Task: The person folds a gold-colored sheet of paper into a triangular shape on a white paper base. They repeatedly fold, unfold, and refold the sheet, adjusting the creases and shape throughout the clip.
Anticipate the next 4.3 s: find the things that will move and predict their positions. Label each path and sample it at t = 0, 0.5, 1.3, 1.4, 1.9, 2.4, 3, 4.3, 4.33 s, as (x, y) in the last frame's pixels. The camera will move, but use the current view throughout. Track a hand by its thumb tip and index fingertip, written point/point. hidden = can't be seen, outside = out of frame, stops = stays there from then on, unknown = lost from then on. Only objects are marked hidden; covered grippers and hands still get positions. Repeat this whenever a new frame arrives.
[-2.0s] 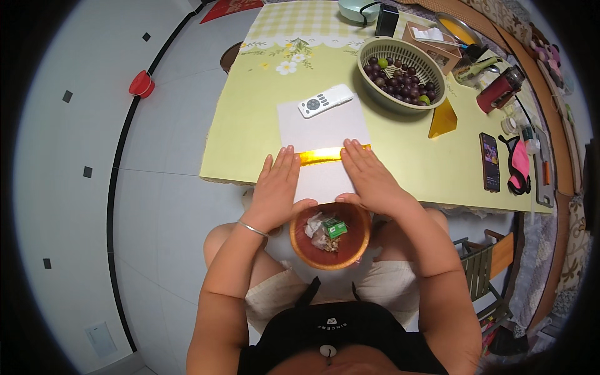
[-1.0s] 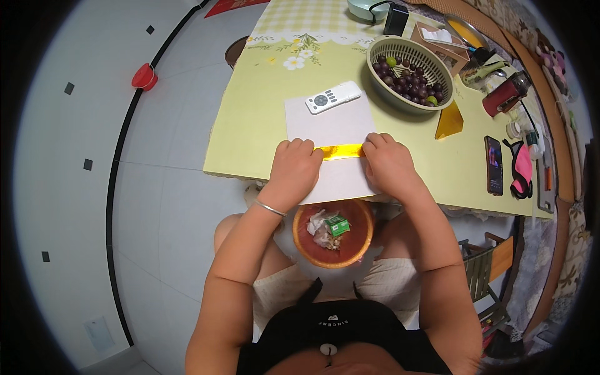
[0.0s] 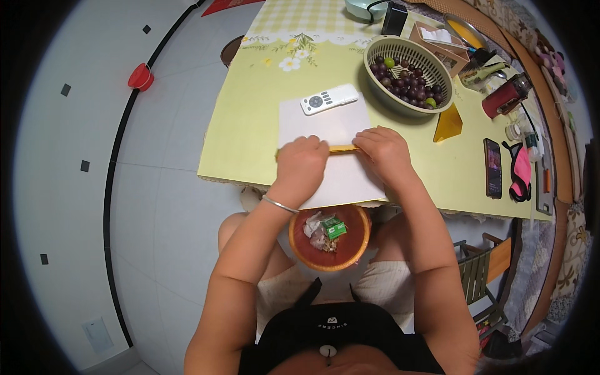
gold foil paper sheet: (334, 148) (326, 143) (331, 203) (330, 209) (336, 176) (332, 160) (327, 155) (321, 144) (322, 143)
left hand: (320, 158)/(321, 157) (307, 144)/(316, 136) (299, 203)/(301, 212) (300, 193)/(303, 201) (325, 162)/(331, 159) (317, 210)/(323, 187) (306, 171)/(305, 170) (339, 196)/(331, 159) (340, 197)/(330, 158)
right hand: (360, 150)/(357, 143) (360, 144)/(353, 114) (381, 168)/(373, 106) (383, 169)/(362, 125) (369, 169)/(360, 157) (373, 162)/(365, 156) (365, 191)/(355, 166) (344, 133)/(352, 129) (345, 132)/(353, 128)

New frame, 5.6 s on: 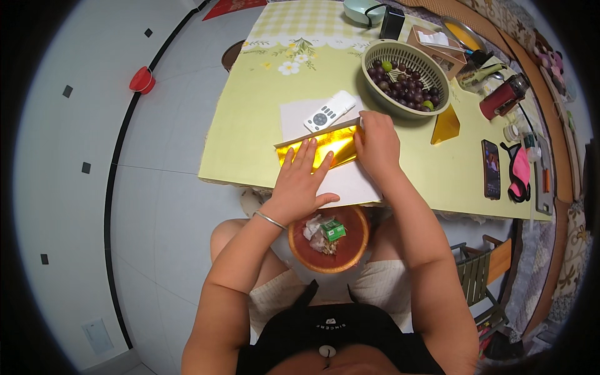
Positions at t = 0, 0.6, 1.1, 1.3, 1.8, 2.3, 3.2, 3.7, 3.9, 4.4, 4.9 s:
left hand: (337, 198)/(328, 152) (323, 209)/(304, 156) (346, 211)/(331, 166) (336, 205)/(316, 171) (303, 173)/(296, 166) (331, 177)/(326, 174) (335, 170)/(330, 169) (330, 163)/(322, 167) (329, 160)/(322, 165) (330, 159)/(322, 164) (303, 170)/(305, 160)
right hand: (355, 133)/(359, 120) (344, 185)/(356, 141) unknown

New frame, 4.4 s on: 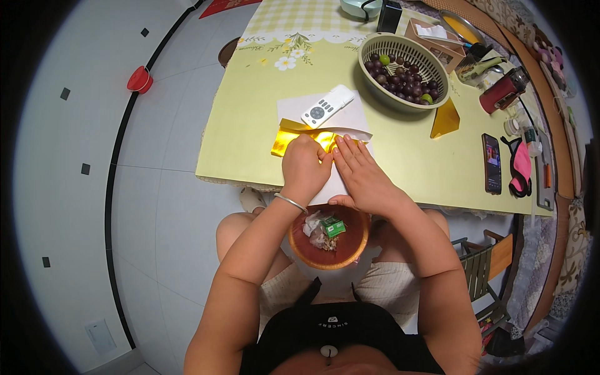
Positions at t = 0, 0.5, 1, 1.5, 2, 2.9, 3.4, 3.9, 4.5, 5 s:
gold foil paper sheet: (323, 140) (319, 143) (322, 160) (314, 163) (312, 162) (308, 162) (314, 156) (328, 163) stops
left hand: (328, 154)/(320, 159) (301, 165)/(303, 156) (293, 188)/(302, 181) (296, 172)/(297, 149) (291, 169)/(293, 154) (294, 163)/(295, 150) (307, 176)/(307, 165) (311, 161)/(310, 141) (316, 189)/(300, 159) (332, 213)/(333, 171)
right hand: (330, 201)/(338, 149) (328, 201)/(322, 157) (346, 185)/(344, 175) (320, 182)/(327, 179) (323, 174)/(328, 170) (322, 172)/(316, 157) (325, 172)/(315, 153) (345, 144)/(332, 123) (347, 160)/(338, 136) (345, 168)/(339, 134)

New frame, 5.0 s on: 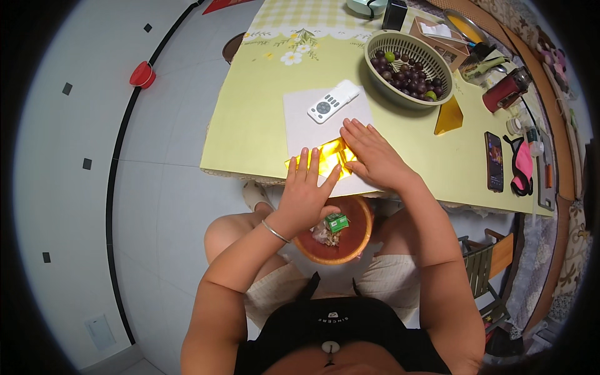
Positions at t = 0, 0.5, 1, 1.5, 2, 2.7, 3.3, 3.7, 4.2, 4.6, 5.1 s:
gold foil paper sheet: (331, 157) (333, 163) (328, 157) (318, 123) (321, 128) (331, 130) (472, 97) (453, 112) stops
gold foil paper sheet: (323, 133) (323, 133) (323, 133) (323, 133) (323, 133) (323, 133) (323, 133) (323, 133) (323, 133) (323, 133) (332, 142)
left hand: (336, 207)/(338, 165) (311, 180)/(313, 162) (293, 163)/(298, 154) (282, 141)/(280, 137) (282, 145)/(283, 140) (294, 146)/(294, 144) (296, 142)/(299, 135) (298, 146)/(302, 140) (297, 153)/(298, 146) (319, 205)/(322, 180) (315, 191)/(315, 186)
right hand: (349, 163)/(344, 129) (356, 182)/(347, 140) (355, 160)/(349, 141) (359, 128)/(360, 126) (359, 133)/(356, 133) (367, 136)/(366, 136) (452, 115)/(452, 119) (444, 120)/(444, 122) (441, 123)/(456, 121) (440, 118)/(441, 109) (372, 161)/(370, 151)

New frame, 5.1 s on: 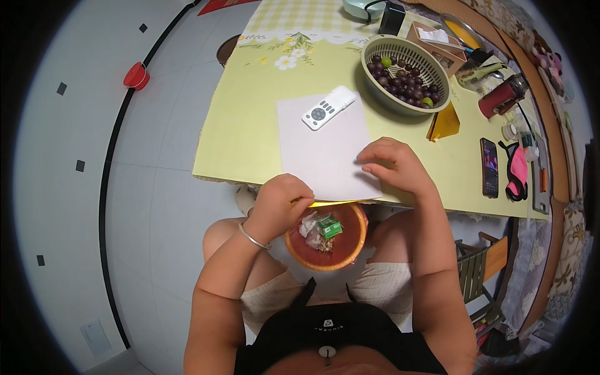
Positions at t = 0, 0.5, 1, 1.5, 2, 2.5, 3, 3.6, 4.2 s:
gold foil paper sheet: (326, 152) (327, 152) (326, 147) (320, 151) (327, 146) (329, 139) (325, 140) (328, 141) (323, 141)
left hand: (309, 200)/(309, 195) (310, 194)/(312, 189) (300, 169)/(297, 157) (300, 140)/(303, 128) (313, 131)/(306, 115) (291, 176)/(286, 136) (288, 153)/(286, 135) (288, 152)/(291, 139) (319, 196)/(318, 155)
right hand: (366, 169)/(364, 160) (369, 189)/(361, 163) (365, 148)/(366, 149) (365, 158)/(366, 152) (366, 163)/(365, 156) (361, 147)/(365, 145) (363, 143)/(362, 139) (362, 144)/(362, 142) (329, 191)/(335, 151)

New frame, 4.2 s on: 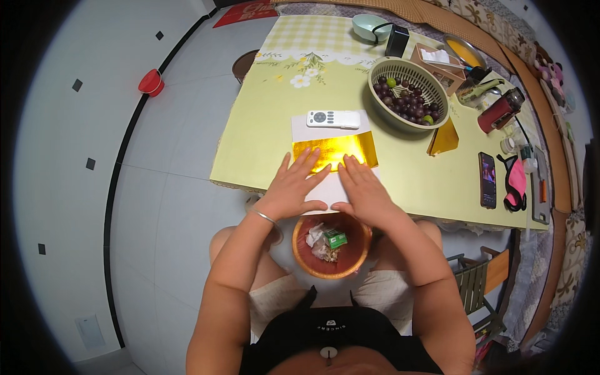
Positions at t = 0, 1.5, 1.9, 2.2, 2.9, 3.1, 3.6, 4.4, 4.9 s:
gold foil paper sheet: (334, 152) (334, 157) (333, 160) (335, 162) (336, 166) (336, 166) (327, 165) (340, 160) (339, 160)
left hand: (327, 206)/(327, 168) (296, 148)/(296, 144) (296, 156)/(296, 159) (297, 162)/(292, 169) (301, 174)/(292, 175) (302, 174)/(301, 167) (317, 175)/(327, 161) (344, 197)/(319, 158) (324, 175)/(317, 172)
right hand: (336, 201)/(343, 165) (369, 148)/(370, 136) (370, 145)/(369, 151) (370, 154)/(375, 161) (370, 162)/(377, 168) (372, 165)/(378, 165) (328, 193)/(334, 158) (351, 184)/(360, 152) (354, 179)/(360, 152)

